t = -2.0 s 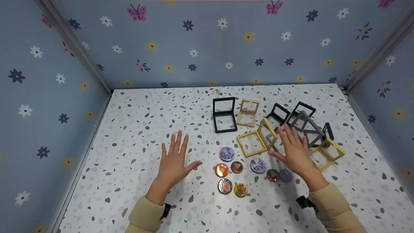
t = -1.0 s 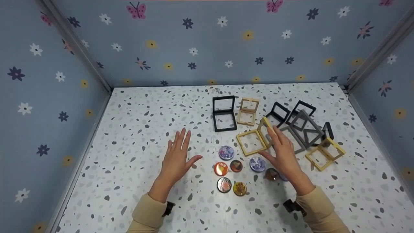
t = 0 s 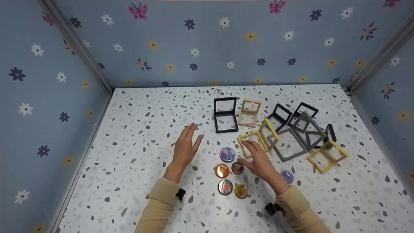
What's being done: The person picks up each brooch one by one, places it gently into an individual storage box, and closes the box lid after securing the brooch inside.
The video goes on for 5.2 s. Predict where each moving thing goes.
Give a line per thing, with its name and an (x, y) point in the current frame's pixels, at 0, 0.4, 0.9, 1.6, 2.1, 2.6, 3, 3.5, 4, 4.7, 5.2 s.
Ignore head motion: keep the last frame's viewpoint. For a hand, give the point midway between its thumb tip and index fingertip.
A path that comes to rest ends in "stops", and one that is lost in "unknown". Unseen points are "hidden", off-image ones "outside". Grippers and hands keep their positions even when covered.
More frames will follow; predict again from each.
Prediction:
left hand: (196, 127) (201, 120) (205, 112) (208, 101) (211, 98) (215, 97) (215, 97) (216, 98) (215, 100) (211, 103) (209, 107)
right hand: (235, 147) (229, 149) (224, 150) (219, 153) (220, 152) (221, 153) (221, 153) (222, 155) (222, 155) (225, 148) (227, 146)

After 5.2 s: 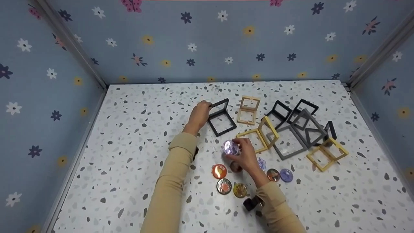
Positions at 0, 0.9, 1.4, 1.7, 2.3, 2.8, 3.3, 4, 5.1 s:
black square hinged display box: (220, 116) (216, 126) (213, 132) (212, 136) (212, 139) (212, 139) (212, 140) (213, 140) (215, 143)
purple patterned round brooch: (231, 148) (231, 145) (228, 143) (226, 143) (219, 144) stops
left hand: (207, 105) (202, 115) (199, 121) (197, 125) (198, 129) (197, 129) (197, 129) (198, 129) (200, 134)
right hand: (225, 144) (225, 142) (222, 140) (219, 140) (213, 142) (212, 143) (212, 144) (218, 145) (223, 148)

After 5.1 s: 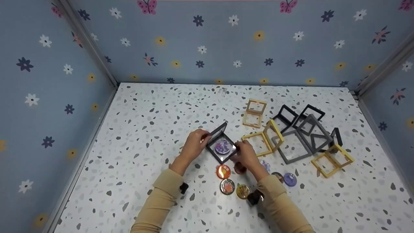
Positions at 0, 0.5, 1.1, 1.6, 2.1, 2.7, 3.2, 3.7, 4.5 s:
black square hinged display box: (221, 143) (223, 146) (224, 146) (223, 147) (223, 147) (223, 147) (222, 146) (214, 143) (197, 139)
purple patterned round brooch: (223, 147) (223, 147) (223, 147) (223, 147) (223, 147) (223, 147) (222, 146) (214, 144) (197, 139)
left hand: (206, 134) (213, 143) (218, 152) (218, 156) (217, 158) (220, 155) (217, 156) (203, 151) (184, 143)
right hand: (228, 149) (228, 149) (229, 151) (228, 149) (228, 149) (228, 150) (228, 150) (231, 148) (256, 142)

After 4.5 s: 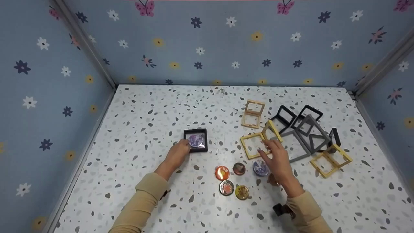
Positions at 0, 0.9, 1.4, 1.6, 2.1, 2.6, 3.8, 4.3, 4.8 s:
black square hinged display box: (195, 140) (177, 134) (166, 131) (163, 130) (160, 130) stops
purple patterned round brooch: (195, 140) (177, 134) (166, 131) (163, 130) (160, 130) stops
left hand: (183, 145) (162, 137) (153, 134) (149, 133) (145, 134) (152, 131) (211, 161) (217, 169) (220, 170)
right hand: (255, 143) (275, 136) (273, 136) (272, 136) (272, 136) stops

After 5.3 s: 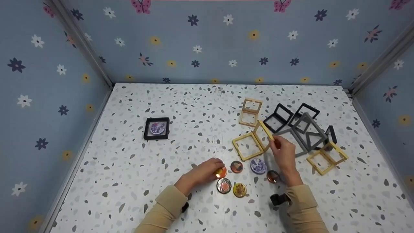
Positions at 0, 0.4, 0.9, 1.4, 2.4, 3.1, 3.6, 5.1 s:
orange round brooch: (220, 171) (219, 167) (225, 160) (235, 156) (245, 148) stops
left hand: (218, 168) (218, 163) (223, 157) (232, 152) (242, 144) (244, 144) (244, 143) (229, 143)
right hand: (265, 136) (265, 136) (265, 136) (264, 137) (264, 137) (264, 137) (264, 137) (258, 141)

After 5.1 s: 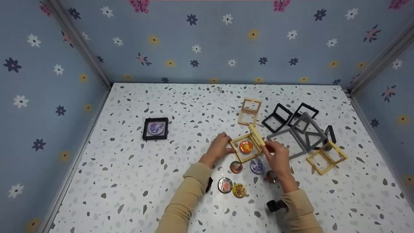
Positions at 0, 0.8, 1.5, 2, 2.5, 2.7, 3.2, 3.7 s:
right hand: (257, 141) (243, 151) (238, 156) (237, 157) (236, 159) (237, 158) (237, 158) (246, 154)

